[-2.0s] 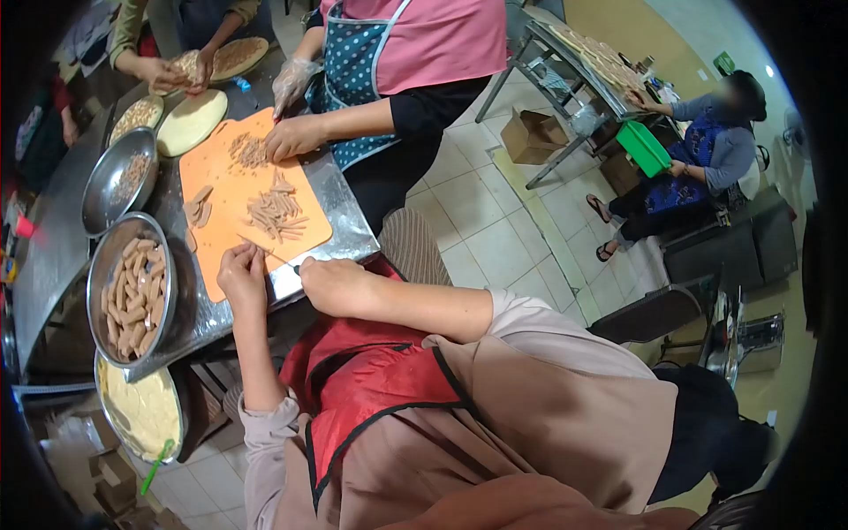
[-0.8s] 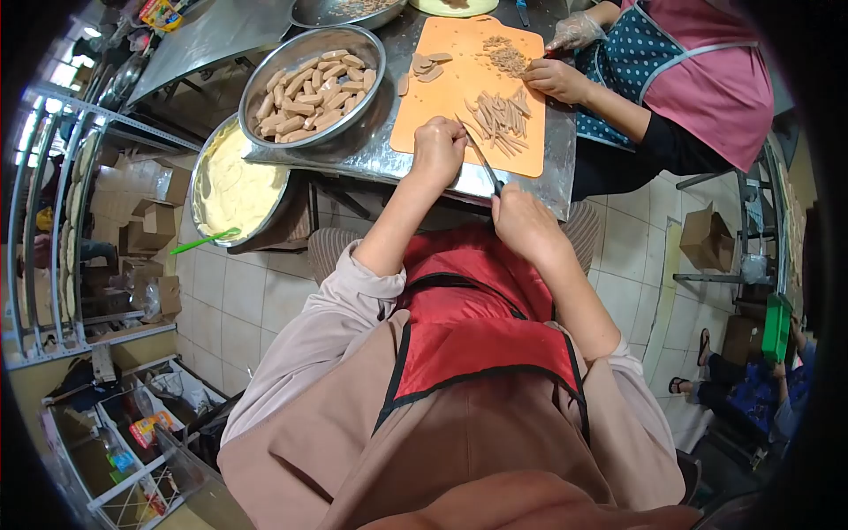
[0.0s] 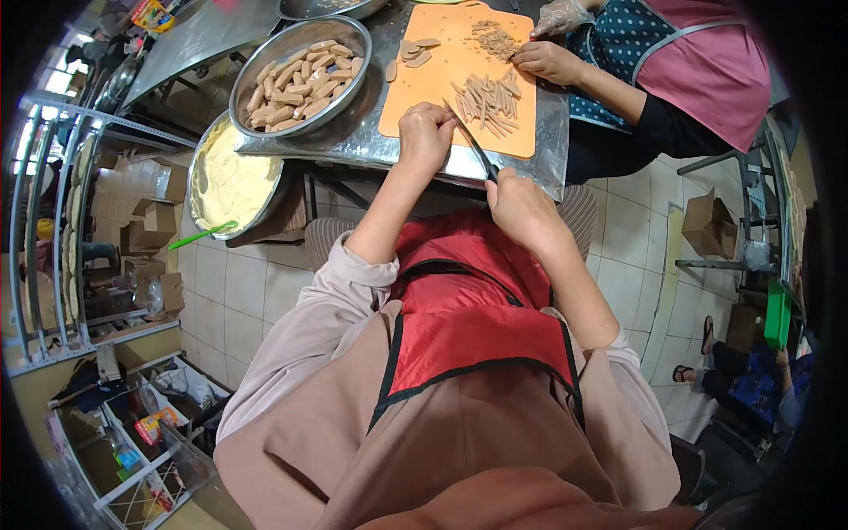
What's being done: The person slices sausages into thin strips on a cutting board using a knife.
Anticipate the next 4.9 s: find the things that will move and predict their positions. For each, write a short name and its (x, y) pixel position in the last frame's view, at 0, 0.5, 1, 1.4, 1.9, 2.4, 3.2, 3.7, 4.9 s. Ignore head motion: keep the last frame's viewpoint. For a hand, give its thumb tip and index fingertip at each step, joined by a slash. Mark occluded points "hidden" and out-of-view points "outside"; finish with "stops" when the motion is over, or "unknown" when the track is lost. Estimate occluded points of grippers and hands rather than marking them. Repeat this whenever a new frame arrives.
black-handled kitchen knife: (477, 148) (471, 138) (499, 142) (512, 124) (514, 122) (512, 121) (515, 131) (474, 151) (497, 136)
flat sausage slice: (427, 42) (427, 42) (427, 42) (424, 34) (421, 25) (425, 53) (438, 100) (440, 120) hidden
left hand: (452, 121)/(448, 116) (451, 121)/(448, 116) (463, 111)/(461, 106) (429, 40)/(431, 38) (433, 24)/(419, 26) (427, 54)/(411, 52) (446, 98)/(433, 88) (440, 114)/(428, 106) (418, 78)/(412, 70)
right hand: (491, 181)/(508, 187) (484, 174)/(498, 178) (510, 170)/(524, 176) (508, 170)/(522, 174) (513, 170)/(521, 174) (513, 167)/(521, 170) (510, 173)/(520, 174) (483, 187)/(502, 191) (508, 172)/(513, 179)

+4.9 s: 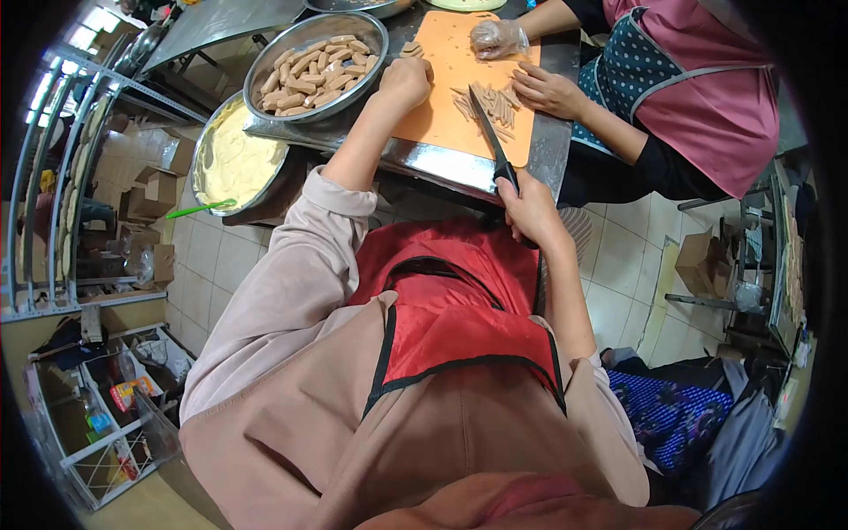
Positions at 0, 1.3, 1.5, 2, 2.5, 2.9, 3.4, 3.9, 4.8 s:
black-handled kitchen knife: (496, 146) (497, 144) (497, 144) (498, 145) (496, 147) (476, 155) (471, 156) (470, 158) (465, 162)
flat sausage slice: hidden hidden hidden hidden (448, 106) (438, 124) (448, 128) stops
left hand: (428, 82)/(424, 74) (421, 52)/(418, 46) (421, 54)/(416, 45) (422, 46)/(417, 40) (455, 101)/(440, 96) (430, 118)/(422, 105) (446, 128)/(436, 110) (446, 128)/(443, 113) (444, 125)/(445, 120)
right hand: (501, 182)/(506, 189) (505, 185)/(511, 198) (504, 185)/(510, 198) (504, 185)/(510, 197) (502, 184)/(510, 198) (487, 190)/(506, 200) (479, 191)/(501, 201) (475, 192)/(496, 200) (469, 191)/(488, 203)

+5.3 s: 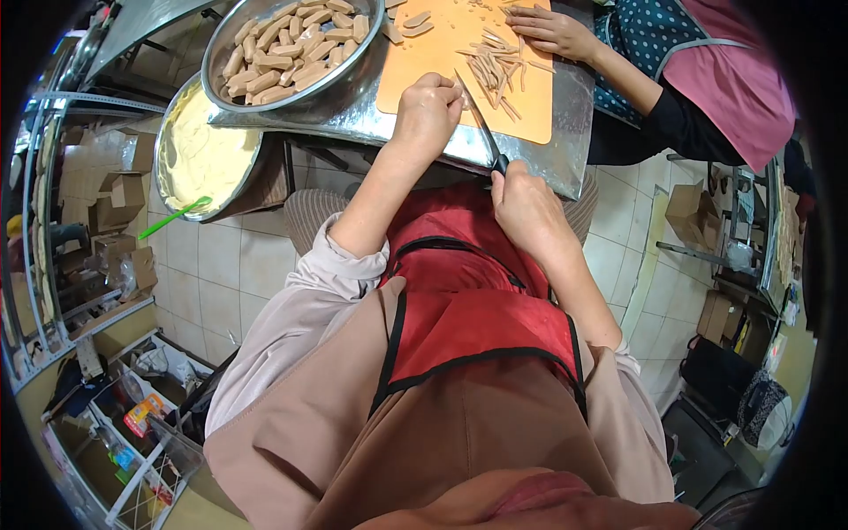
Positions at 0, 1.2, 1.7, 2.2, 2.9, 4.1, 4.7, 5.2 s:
black-handled kitchen knife: (485, 132) (486, 134) (488, 147) (492, 150) (485, 137) (518, 114) (517, 105) (507, 89)
flat sausage slice: (462, 99) (462, 101) (461, 104) (461, 100) (459, 101) (484, 75) hidden hidden
left hand: (460, 99)/(459, 90) (459, 98)/(458, 90) (457, 98)/(457, 91) (458, 99)/(457, 90) (455, 100)/(455, 92) (484, 73)/(479, 62) (595, 481)/(581, 446) (577, 498)/(567, 490)
right hand: (499, 176)/(516, 185) (496, 177)/(516, 189) (497, 184)/(515, 195) (501, 191)/(519, 201) (494, 178)/(512, 185) (528, 153)/(537, 164) (528, 123)/(547, 149) (514, 120)/(522, 142)

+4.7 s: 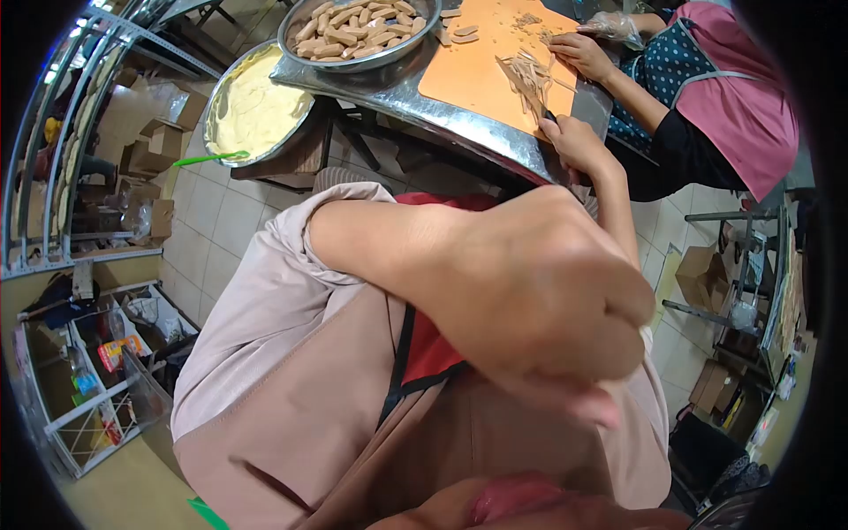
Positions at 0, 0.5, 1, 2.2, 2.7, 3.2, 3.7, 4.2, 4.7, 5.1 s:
black-handled kitchen knife: (537, 106) (529, 89) (536, 88) (563, 92) (566, 92) (565, 93) (566, 93) (567, 90) (568, 92) (532, 133)
flat sausage slice: hidden hidden hidden hidden hidden (481, 73) (490, 89) (485, 88) (485, 88) (496, 98)
left hand: (593, 399)/(574, 334) (569, 434)/(558, 409) (606, 357)/(605, 328) (467, 14)/(460, 10) (486, 32)/(484, 29) (475, 86)/(476, 53) (492, 84)/(479, 74) (473, 86)/(472, 68) (478, 69)/(472, 58) (494, 97)/(495, 93)
right hand: (544, 121)/(559, 150) (532, 115)/(538, 139) (535, 119)/(540, 140) (548, 126)/(547, 137) (549, 127)/(549, 141) (548, 125)/(545, 133) (548, 126)/(548, 138) (549, 127)/(547, 139) (551, 125)/(548, 137) (536, 163)/(545, 180)

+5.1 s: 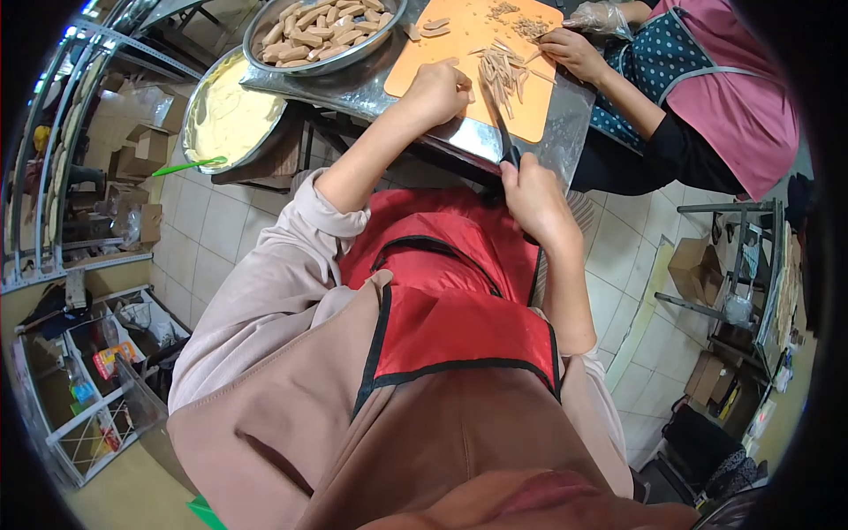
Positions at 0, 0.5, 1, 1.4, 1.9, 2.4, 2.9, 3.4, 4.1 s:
black-handled kitchen knife: (504, 130) (496, 123) (493, 132) (490, 126) (506, 131) (480, 115) (501, 121) (498, 123) (491, 124)
flat sausage slice: (448, 61) (448, 61) (448, 61) (448, 61) (448, 61) (448, 61) (461, 75) (474, 91) (471, 92)
right hand: (508, 162)/(519, 179) (505, 159)/(519, 168) (500, 163)/(516, 174) (501, 160)/(518, 170) (508, 167)/(524, 176) (489, 153)/(507, 162) (507, 156)/(524, 166) (507, 154)/(522, 167) (503, 154)/(520, 159)

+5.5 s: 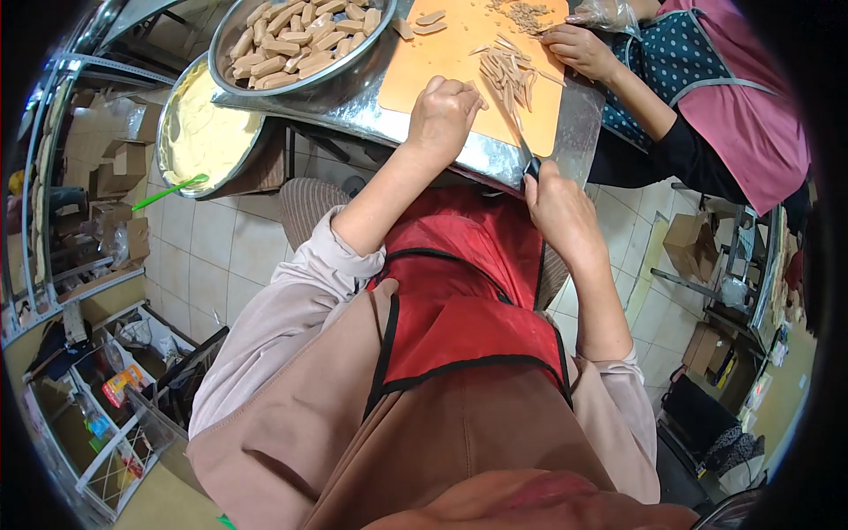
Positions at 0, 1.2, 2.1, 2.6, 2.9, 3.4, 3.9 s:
black-handled kitchen knife: (518, 135) (504, 130) (540, 122) (514, 147) (517, 145) (502, 154) (503, 153)
flat sausage slice: (429, 23) (429, 23) (457, 64) (472, 89) (467, 113) (467, 103) (471, 104)
left hand: (478, 104)/(479, 97) (478, 104)/(476, 99) (436, 21)/(434, 18) (473, 78)/(464, 62) (470, 102)/(458, 87) (468, 115)/(462, 85) (470, 106)/(465, 89)
right hand: (530, 181)/(548, 186) (521, 175)/(538, 177) (537, 164)/(540, 180) (527, 192)/(536, 201) (525, 190)/(538, 194) (513, 198)/(531, 200) (514, 194)/(531, 198)

